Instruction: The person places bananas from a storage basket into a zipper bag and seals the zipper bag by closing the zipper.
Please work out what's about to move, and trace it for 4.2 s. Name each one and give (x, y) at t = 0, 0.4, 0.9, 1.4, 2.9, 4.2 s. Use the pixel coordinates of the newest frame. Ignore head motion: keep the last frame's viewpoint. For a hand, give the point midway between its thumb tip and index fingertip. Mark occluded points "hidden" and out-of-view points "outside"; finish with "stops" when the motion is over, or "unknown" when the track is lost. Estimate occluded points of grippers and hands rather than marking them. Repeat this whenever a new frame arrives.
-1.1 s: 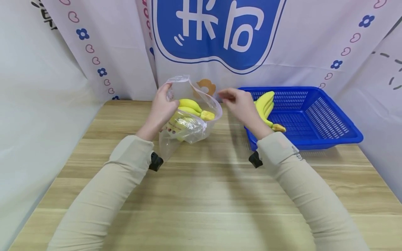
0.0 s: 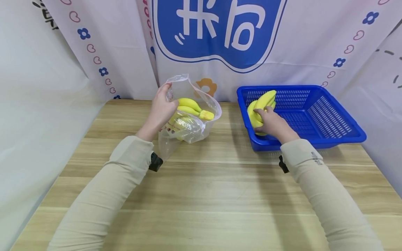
banana bunch with brown stem: (260, 111) (260, 110) (261, 110) (265, 107) (269, 77) (224, 80)
right hand: (248, 120) (250, 121) (251, 118) (259, 110) (273, 74) (243, 84)

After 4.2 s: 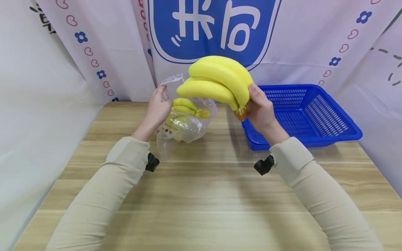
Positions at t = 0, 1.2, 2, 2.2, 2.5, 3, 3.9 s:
clear plastic zipper bag: (183, 117) (183, 124) (184, 126) (182, 126) (181, 126) (183, 126) (186, 115)
banana bunch with brown stem: (217, 80) (208, 88) (202, 90) (201, 92) (199, 93) (198, 96) (195, 96)
left hand: (162, 92) (168, 94) (167, 89) (168, 89) (168, 89) (172, 86) (177, 82)
right hand: (238, 84) (222, 89) (216, 90) (215, 92) (212, 90) (206, 91) (197, 98)

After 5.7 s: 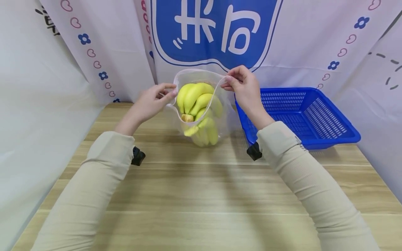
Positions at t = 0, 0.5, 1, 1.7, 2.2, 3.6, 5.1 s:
clear plastic zipper bag: (201, 110) (206, 112) (208, 114) (204, 123) (201, 124) (196, 131) (195, 132)
banana bunch with yellow stem: (203, 131) (205, 132) (204, 134) (197, 140) (196, 141) (195, 145) (195, 147)
banana bunch with brown stem: (197, 100) (203, 99) (206, 98) (208, 106) (207, 108) (204, 116) (204, 118)
left hand: (172, 90) (174, 102) (172, 97) (171, 92) (173, 91) (184, 92) (180, 91)
right hand: (220, 77) (226, 78) (222, 84) (212, 95) (216, 96) (186, 89) (188, 98)

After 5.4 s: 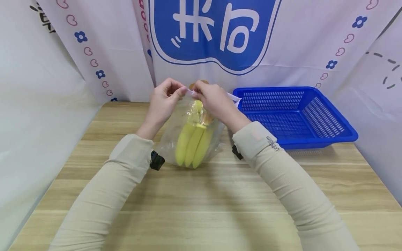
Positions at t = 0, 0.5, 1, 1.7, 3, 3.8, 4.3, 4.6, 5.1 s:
banana bunch with brown stem: (202, 115) (202, 116) (201, 115) (203, 119) (206, 121) (206, 122) (208, 122) stops
left hand: (181, 89) (184, 91) (183, 90) (187, 96) (179, 95) (184, 100) (181, 103) stops
right hand: (188, 94) (187, 94) (191, 96) (191, 105) (191, 102) (191, 103) (193, 109) stops

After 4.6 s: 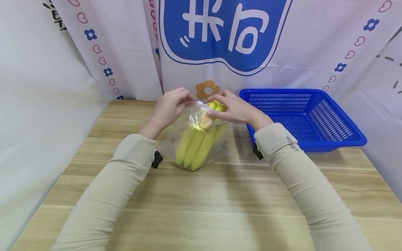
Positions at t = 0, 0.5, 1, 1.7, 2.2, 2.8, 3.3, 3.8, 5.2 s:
clear plastic zipper bag: (197, 135) (197, 134) (197, 133) (197, 134) (198, 125) (197, 123) (194, 126) (193, 122) (194, 126)
banana bunch with yellow stem: (193, 148) (193, 147) (192, 146) (190, 145) (189, 137) (188, 135) (184, 137) (185, 132) (186, 135)
right hand: (202, 108) (201, 109) (207, 111) (205, 112) (203, 103) (204, 101) (204, 108) (204, 104) (190, 99)

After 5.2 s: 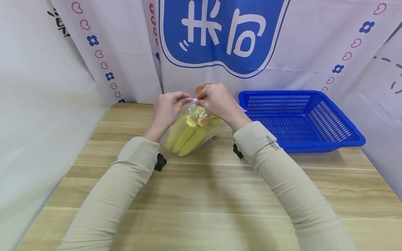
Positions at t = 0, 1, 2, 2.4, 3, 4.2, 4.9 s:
right hand: (190, 101) (192, 102) (196, 112) (199, 108) (192, 100) (196, 100) (200, 100)

